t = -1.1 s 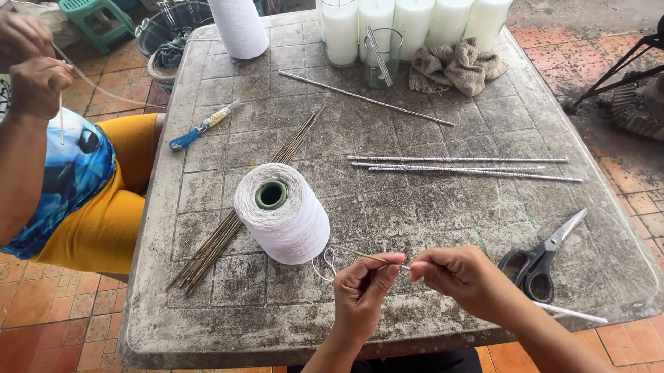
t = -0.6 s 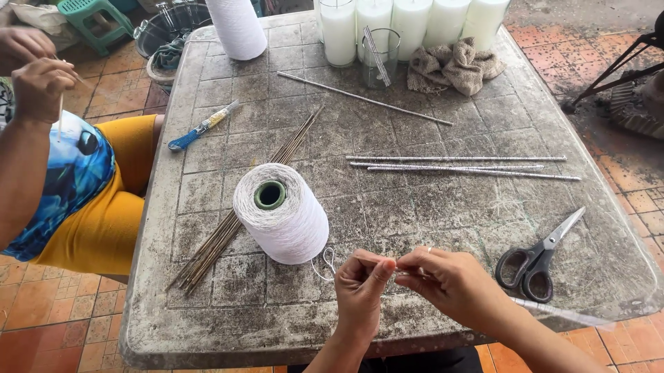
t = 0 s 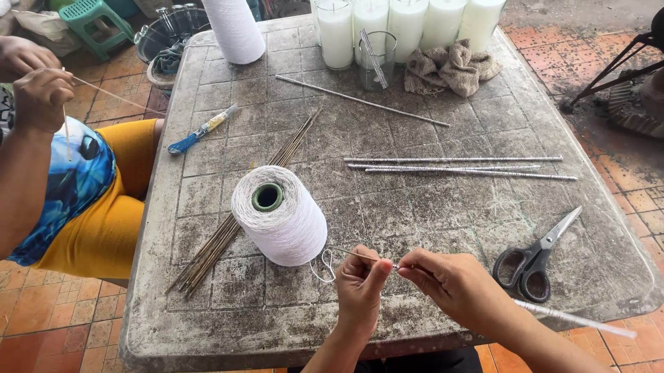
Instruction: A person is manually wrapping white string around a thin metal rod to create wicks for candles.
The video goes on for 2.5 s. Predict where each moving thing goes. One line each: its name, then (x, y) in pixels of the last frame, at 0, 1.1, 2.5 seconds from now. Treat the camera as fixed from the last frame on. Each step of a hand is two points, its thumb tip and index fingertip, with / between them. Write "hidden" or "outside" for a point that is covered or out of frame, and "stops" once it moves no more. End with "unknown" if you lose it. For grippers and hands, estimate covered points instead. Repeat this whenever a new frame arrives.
thin rod wrapped in white string: (480, 290) (485, 278) (479, 269)
left hand: (389, 265)/(381, 267) (382, 265)/(383, 259) (393, 272)/(400, 267)

